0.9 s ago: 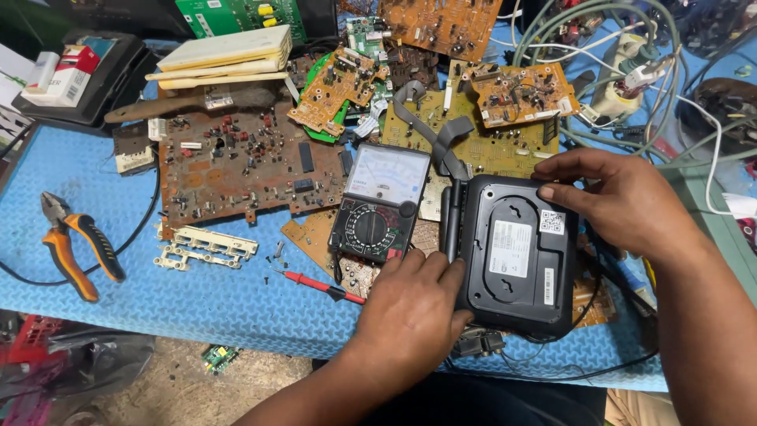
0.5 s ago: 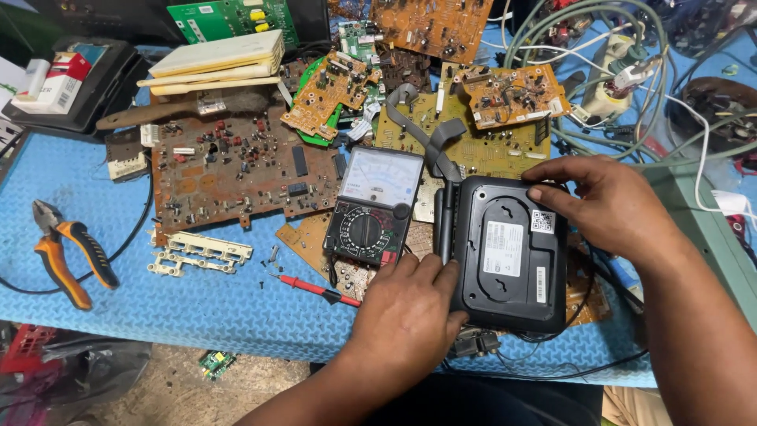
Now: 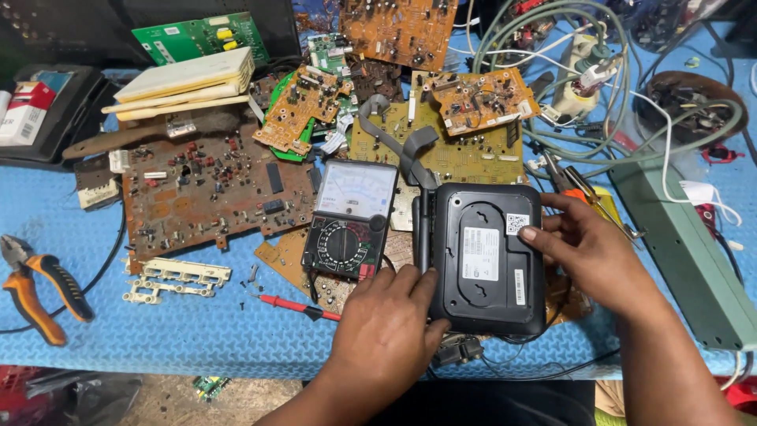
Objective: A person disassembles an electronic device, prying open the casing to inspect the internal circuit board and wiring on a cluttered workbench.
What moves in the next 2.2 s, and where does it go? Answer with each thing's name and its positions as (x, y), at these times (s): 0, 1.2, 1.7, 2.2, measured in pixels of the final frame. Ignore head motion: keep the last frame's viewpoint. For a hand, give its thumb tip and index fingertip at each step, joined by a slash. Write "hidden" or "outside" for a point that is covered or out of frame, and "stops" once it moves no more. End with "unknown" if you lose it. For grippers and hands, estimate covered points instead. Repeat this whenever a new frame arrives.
black plastic router with white labels: (484, 258) (517, 189) (497, 193) (522, 185)
left hand: (447, 326)/(431, 276) (502, 174)/(492, 161) (485, 179)/(481, 161) (506, 210)/(510, 159)
right hand: (529, 235)/(534, 198) (575, 150)/(564, 108) (529, 150)/(533, 95) (584, 152)/(575, 98)

